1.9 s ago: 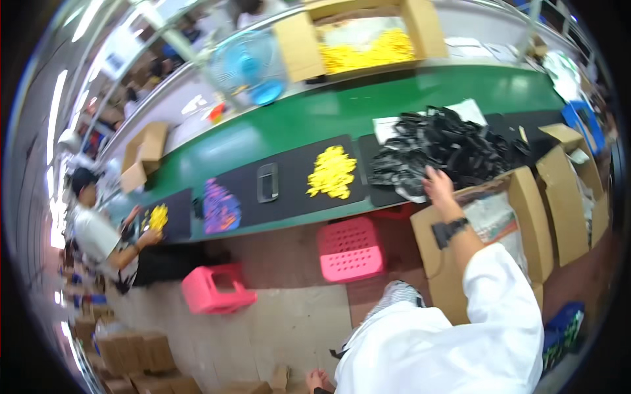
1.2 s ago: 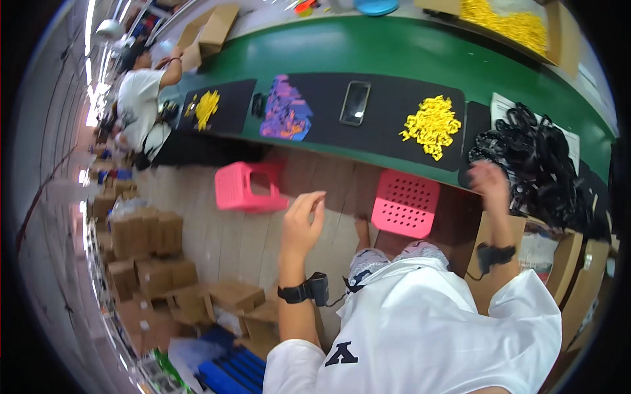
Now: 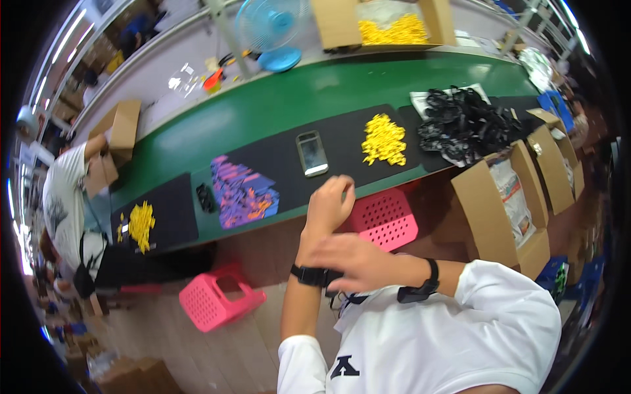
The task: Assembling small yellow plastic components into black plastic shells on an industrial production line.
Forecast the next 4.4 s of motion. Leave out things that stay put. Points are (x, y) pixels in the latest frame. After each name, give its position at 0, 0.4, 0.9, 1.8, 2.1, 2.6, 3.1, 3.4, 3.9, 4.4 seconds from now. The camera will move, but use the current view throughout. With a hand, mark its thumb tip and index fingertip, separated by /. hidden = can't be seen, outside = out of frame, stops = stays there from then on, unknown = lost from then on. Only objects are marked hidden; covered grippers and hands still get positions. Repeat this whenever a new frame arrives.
left hand: (352, 188)/(351, 183) (353, 221)/(353, 217) (317, 285)/(319, 291) (314, 253)/(314, 249) (326, 246)/(324, 242) (322, 193)/(323, 184) outside (353, 22)/(351, 22) (366, 38)/(351, 32) (370, 33)/(359, 37)
right hand: (333, 287)/(317, 259) (379, 269)/(364, 253) (422, 274)/(417, 273) (434, 266)/(432, 267) (445, 244)/(443, 246) (461, 178)/(450, 183) (448, 5)/(444, 8) (406, 29)/(409, 29) (396, 30)/(404, 30) (387, 34)/(394, 33)

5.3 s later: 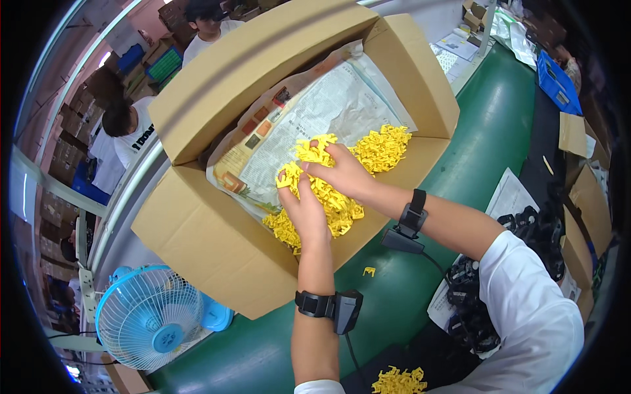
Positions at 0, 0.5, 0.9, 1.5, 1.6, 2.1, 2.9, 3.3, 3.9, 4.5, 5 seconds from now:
handful of yellow plastic clips: (312, 175) (295, 167) (313, 193) (300, 190) (297, 192) (290, 205) (298, 330) outside outside (396, 385) (392, 380)
left hand: (299, 177)/(288, 168) (279, 162)/(269, 151) (299, 185)/(290, 176) (284, 180)/(277, 169) (279, 180)/(273, 168) (270, 186)/(266, 172) (263, 335)/(255, 289) outside/(290, 374) outside/(363, 380) (391, 387)/(377, 381) (395, 386)/(374, 377)
right hand: (306, 168)/(313, 149) (286, 151)/(296, 132) (303, 179)/(316, 170) (291, 173)/(305, 161) (288, 173)/(300, 160) (282, 177)/(296, 162) (282, 335)/(304, 228) outside/(350, 340) outside/(398, 369) (397, 387)/(398, 371) (399, 383)/(394, 370)

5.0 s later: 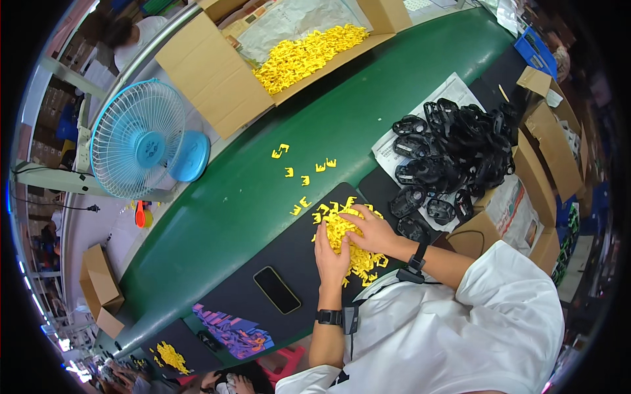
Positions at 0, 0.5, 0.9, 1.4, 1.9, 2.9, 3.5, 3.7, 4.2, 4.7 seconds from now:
yellow plastic clip: (276, 154) (276, 154) (276, 154) (276, 154) (272, 176) hidden hidden hidden hidden hidden
yellow plastic clip: (284, 148) (284, 148) (284, 148) (274, 160) hidden hidden hidden hidden hidden hidden
yellow plastic clip: (289, 172) (289, 172) (289, 172) (289, 172) (277, 191) hidden hidden hidden hidden hidden
yellow plastic clip: (305, 180) (305, 180) (305, 180) (305, 180) (305, 180) (305, 180) (301, 231) hidden hidden hidden
left hand: (344, 238)/(323, 223) (336, 241)/(323, 228) (305, 214)/(294, 201) (273, 189)/(265, 184) (285, 197)/(277, 186) (295, 226)/(284, 215) (301, 235)/(296, 225) (314, 247)/(311, 240) (306, 242)/(305, 238) (296, 278)/(294, 273)
right hand: (348, 234)/(342, 215) (350, 207)/(347, 197) (315, 194)/(303, 175) (284, 168)/(280, 163) (281, 189)/(275, 187) (366, 204)/(363, 189) (337, 215)/(334, 203) (323, 205)/(317, 189) (332, 225)/(329, 217) (265, 86)/(264, 79)

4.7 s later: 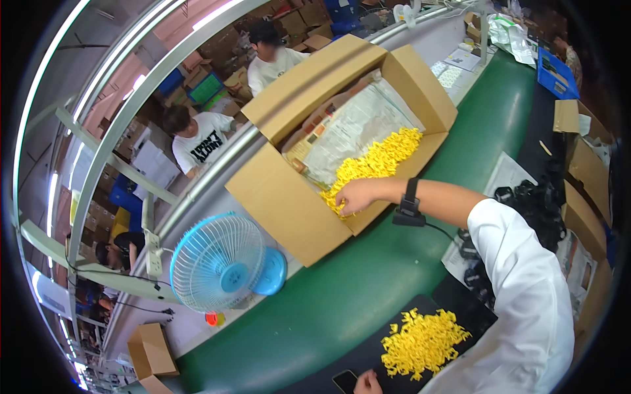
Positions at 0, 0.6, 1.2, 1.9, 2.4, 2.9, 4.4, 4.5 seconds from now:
newspaper sheet: (350, 128) (358, 122) (359, 125) (363, 127) (356, 125) (375, 81) (399, 370) (410, 374)
left hand: (372, 376)/(370, 371) outside outside/(361, 393) outside outside outside/(362, 390) (443, 382)/(443, 343) (445, 385)/(446, 346)
right hand: (342, 216)/(338, 206) (315, 159)/(311, 150) (307, 156)/(302, 148) (334, 136)/(342, 134) (373, 82)/(378, 82) outside outside outside

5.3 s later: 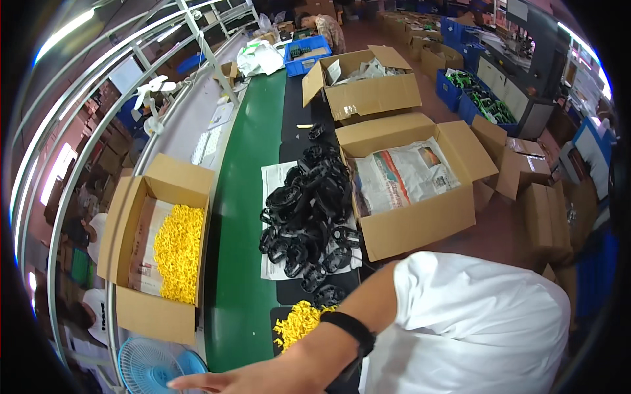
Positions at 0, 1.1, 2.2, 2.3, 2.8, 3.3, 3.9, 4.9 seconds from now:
black plastic shell: (328, 295) (328, 295) (328, 295) (328, 295) (326, 297) (325, 295) (316, 313) (365, 363)
yellow plastic clip: hidden hidden hidden hidden hidden hidden (338, 314) (329, 305)
left hand: outside (297, 248)/(311, 225) (342, 338)/(339, 334) (355, 346)/(349, 343) (372, 342)/(370, 341) (366, 340)/(365, 340) (369, 351)/(353, 344) (369, 374)/(343, 360)
right hand: outside (310, 209)/(304, 196) (395, 286)/(389, 281) (391, 290)/(386, 286) (352, 300)/(340, 295) (342, 302)/(327, 298) (332, 309)/(322, 306) (335, 305)/(332, 304)

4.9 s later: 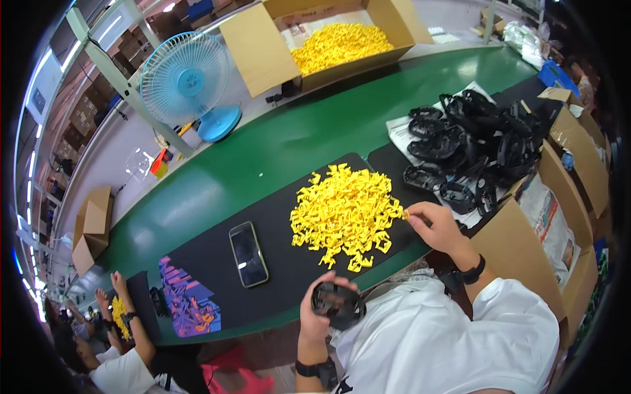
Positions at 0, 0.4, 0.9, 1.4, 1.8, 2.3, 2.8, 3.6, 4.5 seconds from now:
black plastic shell: (337, 304) (337, 227) (331, 197) (325, 192) (316, 185) (300, 163) (276, 158) stops
black plastic shell: hidden hidden hidden hidden hidden hidden (448, 119) (351, 267) (320, 241)
yellow plastic clip: (405, 214) (349, 226) (331, 191) (330, 193) (321, 185) (290, 157) (268, 147) stops
left hand: (322, 318)/(329, 272) (364, 246)/(321, 199) (351, 209)/(319, 174) (349, 203)/(316, 167) (328, 192)/(301, 165) (298, 150)/(294, 142) (263, 151)/(257, 150) (336, 270)/(361, 246) (300, 239)/(329, 216)
right hand: (409, 222)/(408, 217) (364, 235)/(362, 221) (346, 197)/(338, 184) (353, 200)/(331, 179) (353, 200)/(328, 180) (395, 167)/(389, 144) (453, 129)/(450, 116) (357, 165)/(347, 163) (363, 181)/(356, 175)

